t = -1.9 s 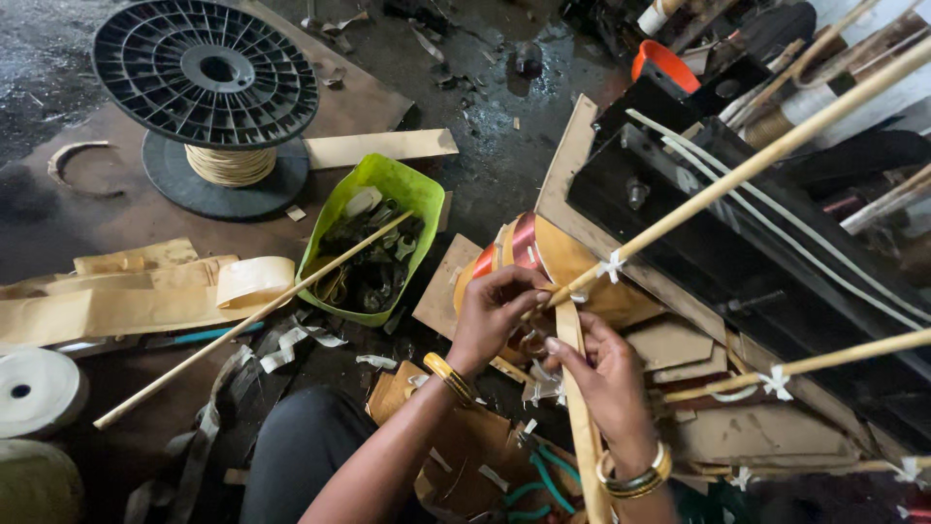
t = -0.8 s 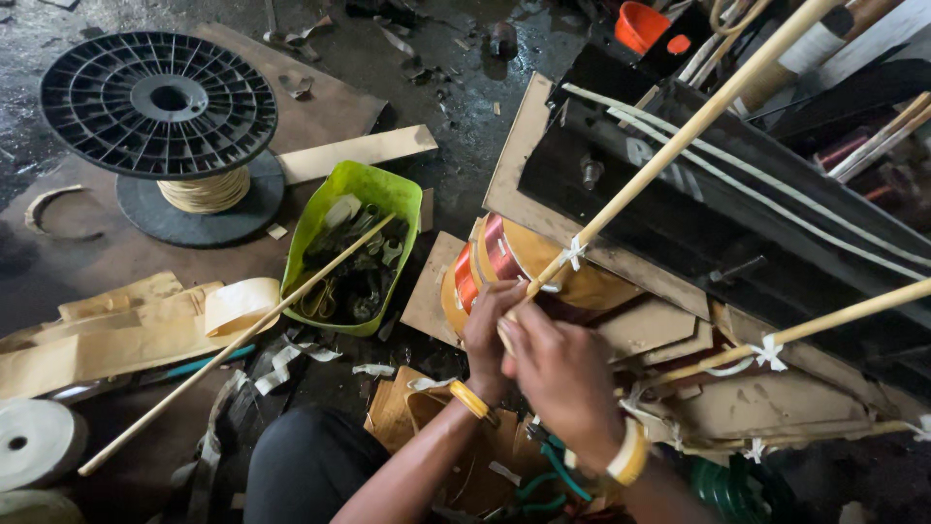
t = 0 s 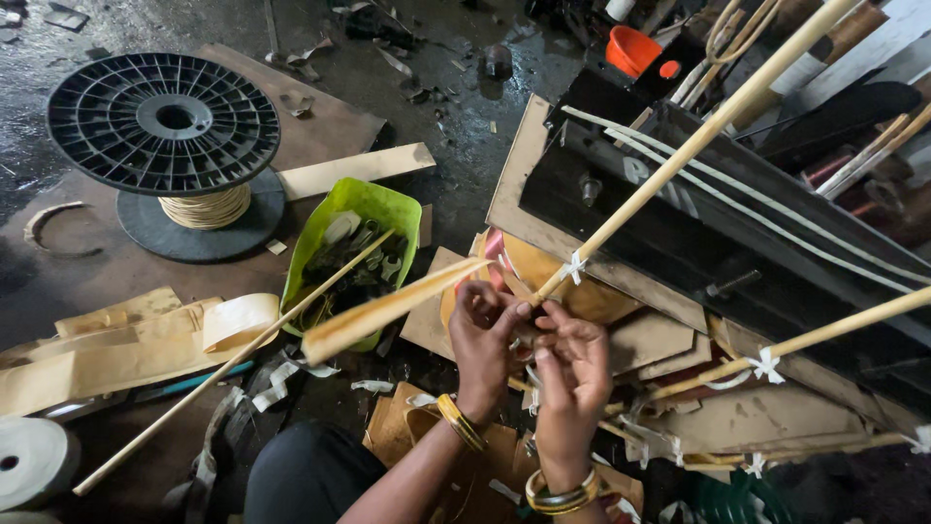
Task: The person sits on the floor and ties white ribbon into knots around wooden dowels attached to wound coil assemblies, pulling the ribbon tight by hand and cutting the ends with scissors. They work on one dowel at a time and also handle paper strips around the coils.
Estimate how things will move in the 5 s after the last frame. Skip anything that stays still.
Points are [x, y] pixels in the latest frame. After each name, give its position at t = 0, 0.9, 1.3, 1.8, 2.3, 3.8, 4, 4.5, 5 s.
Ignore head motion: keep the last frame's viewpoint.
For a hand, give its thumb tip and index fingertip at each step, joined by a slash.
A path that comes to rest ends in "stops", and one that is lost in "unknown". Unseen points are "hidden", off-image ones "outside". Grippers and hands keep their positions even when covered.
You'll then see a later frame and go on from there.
tan paper wrapping strip: [400, 304] [479, 238] [458, 306] [554, 323] [578, 361] [475, 163] [470, 167] [470, 256] [550, 303]
left hand: [524, 303]/[509, 294] [530, 316]/[533, 304] [531, 319]/[533, 297] [530, 322]/[525, 307] [530, 313]/[536, 291] [536, 307]/[539, 284] [547, 308]/[543, 282] [527, 301]/[535, 275] [533, 302]/[536, 287]
right hand: [547, 351]/[558, 326] [556, 327]/[563, 301] [555, 324]/[556, 321] [558, 340]/[569, 321] [576, 379]/[573, 390] [547, 311]/[556, 282] [550, 313]/[563, 277] [543, 324]/[558, 274] [555, 325]/[575, 287]

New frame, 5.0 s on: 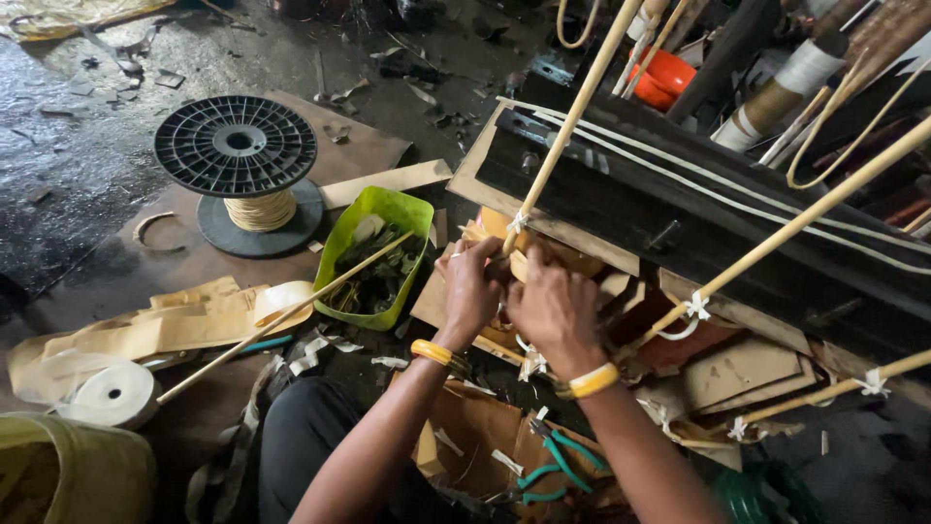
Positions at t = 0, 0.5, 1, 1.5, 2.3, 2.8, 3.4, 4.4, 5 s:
tan paper wrapping strip: [518, 266] [521, 284] [400, 273] [491, 225] [528, 269] [513, 279] [481, 221] [483, 294] [545, 272]
left hand: [503, 266]/[505, 253] [505, 271]/[502, 253] [492, 279]/[492, 280] [495, 253]/[491, 247] [512, 255]/[506, 251] [503, 270]/[499, 248] [495, 248]/[493, 258] [512, 250]/[516, 248] [515, 249]/[507, 245]
right hand: [522, 285]/[541, 254] [519, 311]/[536, 328] [456, 263]/[466, 271] [495, 245]/[514, 246] [525, 294]/[542, 269] [507, 298]/[517, 313] [501, 244]/[517, 241] [512, 265]/[525, 239] [546, 282]/[547, 292]

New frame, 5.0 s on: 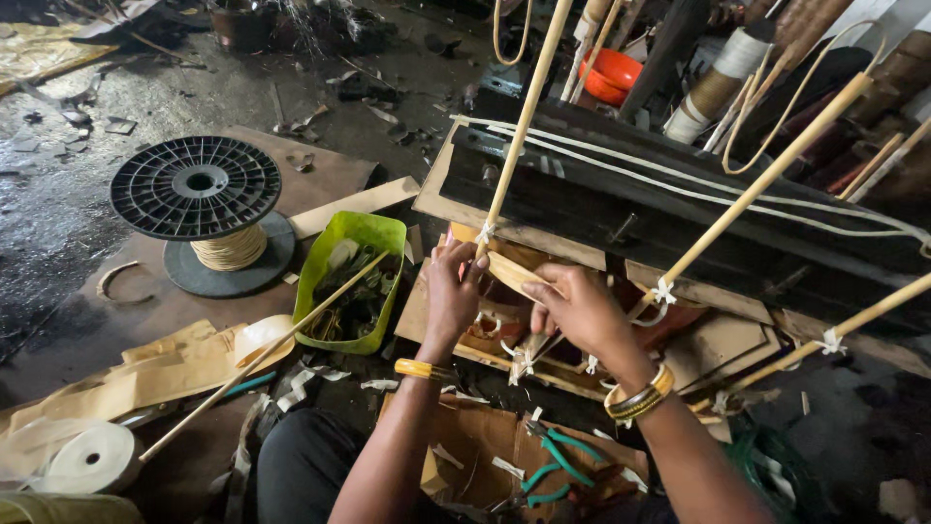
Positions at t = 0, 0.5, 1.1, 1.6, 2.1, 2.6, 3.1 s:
tan paper wrapping strip: [518, 277] [489, 258] [456, 238] [456, 233] [465, 302] [506, 266] hidden
left hand: [487, 258]/[480, 255] [495, 292]/[487, 281] [467, 252]/[466, 257] [478, 256]/[473, 250] [482, 253]/[493, 249] [487, 252]/[488, 249] [487, 272]/[484, 270]
right hand: [520, 287]/[523, 296] [437, 261]/[443, 268] [478, 253]/[489, 244] [498, 261]/[499, 243] [486, 274]/[501, 247] [496, 284]/[517, 283] [451, 240]/[460, 257]

